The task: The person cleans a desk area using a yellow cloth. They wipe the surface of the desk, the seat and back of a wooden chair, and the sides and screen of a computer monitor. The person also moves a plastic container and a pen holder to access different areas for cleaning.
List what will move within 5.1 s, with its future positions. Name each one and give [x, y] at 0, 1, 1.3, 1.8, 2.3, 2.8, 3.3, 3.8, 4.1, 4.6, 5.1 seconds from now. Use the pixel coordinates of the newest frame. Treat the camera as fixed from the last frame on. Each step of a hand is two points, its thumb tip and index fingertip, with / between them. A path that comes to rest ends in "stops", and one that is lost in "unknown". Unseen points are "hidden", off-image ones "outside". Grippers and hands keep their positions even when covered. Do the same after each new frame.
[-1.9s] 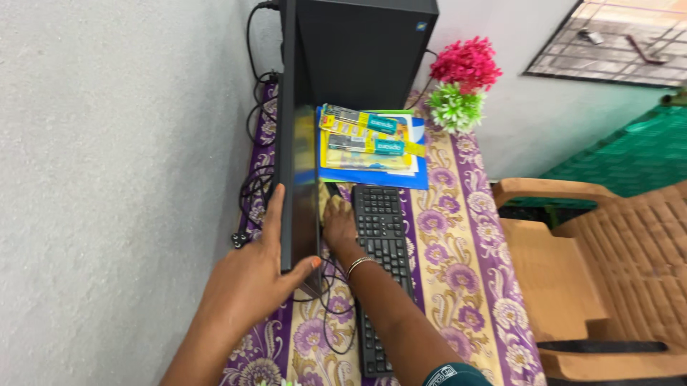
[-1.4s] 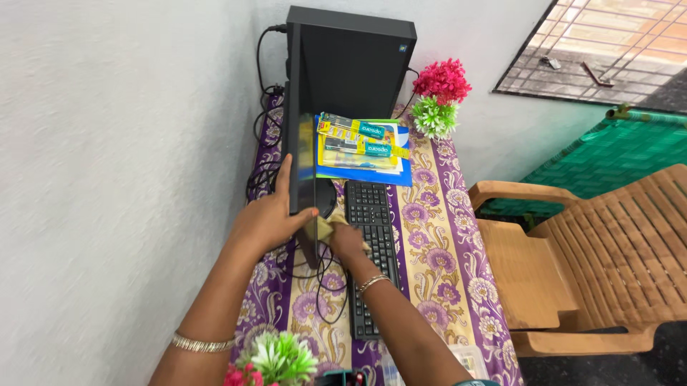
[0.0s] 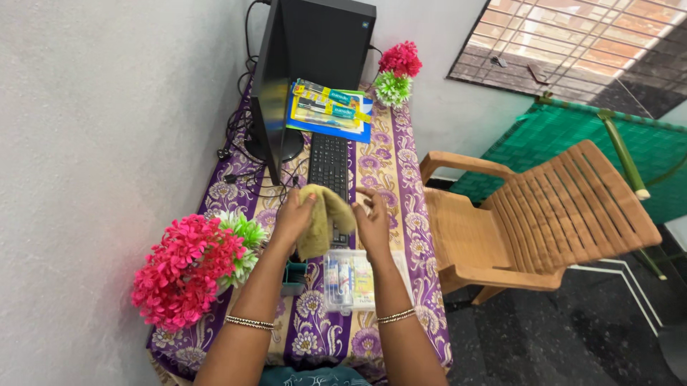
yellow cloth: [323, 218] [381, 263] [443, 291] [506, 292] [508, 251] [493, 216] [465, 221] [458, 208] [451, 196] [444, 187] [406, 158]
brown armchair: [515, 223] [515, 223] [515, 223] [515, 223] [515, 223] [515, 223] [522, 221] [527, 216] [521, 206] [529, 193] [529, 193]
left hand: [315, 195]/[306, 194] [400, 263]/[390, 247] [507, 320]/[503, 303] [465, 270]/[437, 252] [478, 238]/[472, 222] [478, 208]/[469, 202] [460, 209]/[449, 210] [448, 195]/[437, 194] [444, 182]/[434, 181] [439, 171]/[428, 170] [441, 166]/[432, 157]
right hand: [354, 204]/[357, 190] [410, 256]/[382, 248] [487, 295]/[455, 266] [513, 282]/[508, 262] [557, 232]/[527, 226] [512, 212]/[504, 199] [489, 285]/[475, 263] [496, 278]/[478, 260] [489, 262]/[473, 247] [453, 205]/[448, 204] [399, 154]/[389, 161]

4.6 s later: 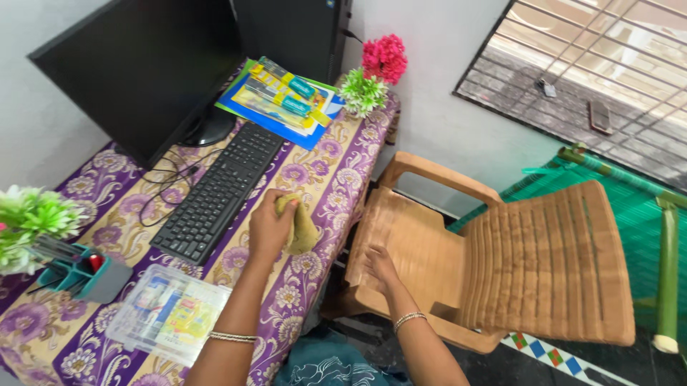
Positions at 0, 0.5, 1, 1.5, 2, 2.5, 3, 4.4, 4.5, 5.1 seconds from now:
yellow cloth: [298, 226] [284, 173] [276, 133] [299, 145] [335, 171] [374, 242] [363, 257] [368, 212] [354, 202] [285, 176]
brown armchair: [472, 263] [472, 263] [472, 263] [472, 263] [472, 263] [480, 237] [481, 242] [421, 193] stops
left hand: [295, 203]/[285, 197] [297, 196]/[293, 181] [233, 152]/[226, 142] [249, 166]/[241, 154] [332, 169]/[327, 167] [371, 241]/[362, 238] [367, 263]/[353, 259] [368, 212]/[363, 203] [354, 205]/[348, 196] [279, 178]/[279, 174]
right hand: [366, 248]/[369, 244] [300, 167]/[285, 172] [289, 121]/[276, 121] [312, 133]/[300, 135] [358, 163]/[341, 166] [562, 259]/[579, 254] [589, 287]/[610, 291] [383, 221]/[378, 210] [368, 205]/[360, 198] [294, 156]/[286, 159]

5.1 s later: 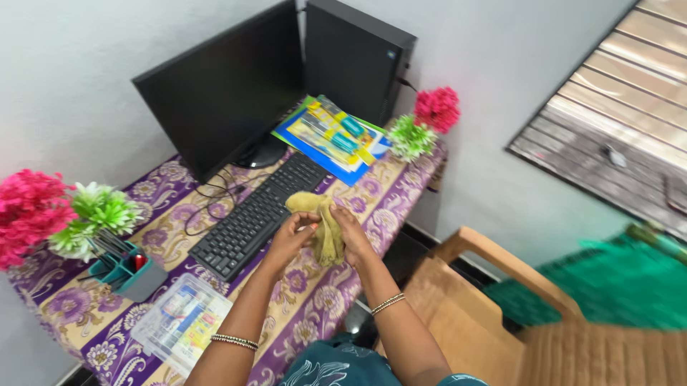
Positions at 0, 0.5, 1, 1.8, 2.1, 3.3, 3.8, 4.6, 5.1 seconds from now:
yellow cloth: [321, 224] [301, 167] [309, 156] [329, 171] [381, 139] [384, 84] outside [313, 65] [323, 92]
left hand: [314, 226]/[316, 221] [292, 181]/[288, 178] [291, 149]/[289, 149] [381, 147]/[381, 148] [396, 112]/[396, 110] [323, 45]/[319, 35] [279, 20]/[272, 22] [275, 14]/[271, 33] [290, 14]/[282, 28]
right hand: [333, 207]/[325, 207] [314, 158]/[310, 159] [329, 149]/[327, 149] [375, 168]/[367, 171] [386, 130]/[376, 136] [392, 65]/[378, 66] outside [296, 48]/[291, 55] [303, 78]/[301, 85]

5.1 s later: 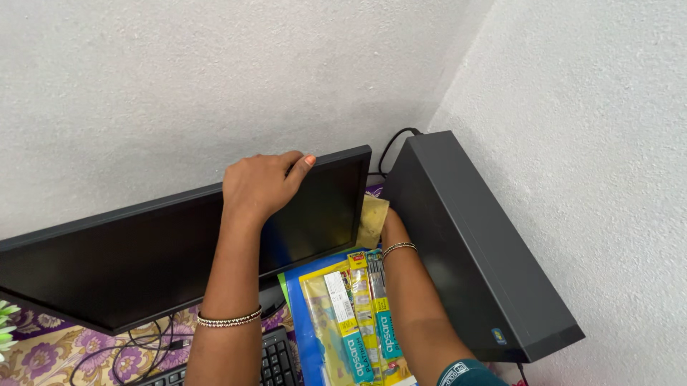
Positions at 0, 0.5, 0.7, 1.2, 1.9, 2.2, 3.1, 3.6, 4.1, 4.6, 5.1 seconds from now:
yellow cloth: [372, 221] [370, 218] [375, 207] [325, 155] [279, 156] [264, 156] [325, 150] [374, 146] [239, 190] [111, 230] [203, 210]
left hand: [312, 159]/[302, 164] [307, 161]/[297, 168] [305, 161]/[300, 163] [314, 169]/[298, 133] [311, 163]/[300, 142] [316, 166]/[305, 140] [306, 157]/[295, 145] [289, 146]/[285, 125] [62, 206]/[57, 190] [4, 252]/outside [16, 253]/outside
right hand: [355, 188]/[347, 197] [352, 199]/[348, 208] [360, 184]/[356, 192] [322, 153]/[317, 163] [335, 168]/[326, 171] [344, 152]/[334, 153] [343, 216]/[338, 217] [372, 134]/[374, 122] [204, 196]/[209, 172] [19, 258]/[15, 235] [175, 208]/[182, 191]

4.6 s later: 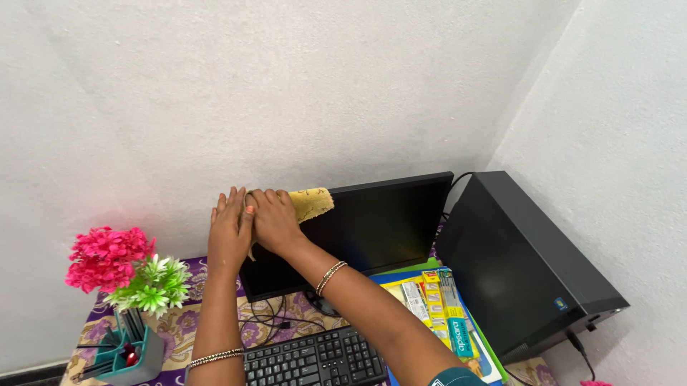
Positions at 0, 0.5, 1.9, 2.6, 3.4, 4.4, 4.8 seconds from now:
yellow cloth: [298, 205] [356, 198] [414, 256] [322, 288] [343, 324] [323, 252] [333, 264]
left hand: [252, 205]/[242, 187] [256, 208]/[239, 192] [268, 210]/[236, 188] [308, 298]/[308, 271] [307, 292]/[297, 288] [254, 282]/[236, 274] [253, 283]/[239, 272]
right hand: [249, 214]/[248, 200] [341, 194]/[343, 186] [401, 254]/[411, 254] [309, 288]/[306, 284] [339, 311]/[344, 299] [315, 277]/[314, 250] [331, 282]/[323, 268]

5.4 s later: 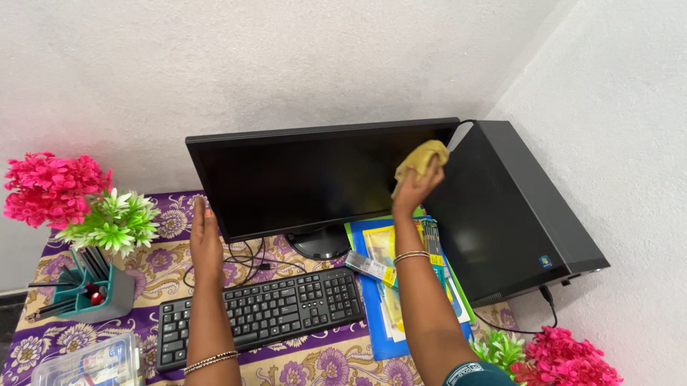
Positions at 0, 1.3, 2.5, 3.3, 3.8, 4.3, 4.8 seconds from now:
yellow cloth: [421, 162] [433, 136] [399, 205] [413, 206] [438, 143] [360, 142] [259, 154]
left hand: [209, 212]/[199, 199] [208, 206]/[186, 192] [200, 207]/[175, 191] [243, 230]/[217, 212] [171, 200]/[172, 183] [160, 178]/[179, 162] [158, 182]/[186, 166]
right hand: [413, 168]/[438, 154] [422, 145]/[454, 127] [412, 210]/[413, 200] [422, 208]/[428, 197] [436, 155]/[453, 131] [349, 160]/[370, 137] [245, 177]/[258, 150]

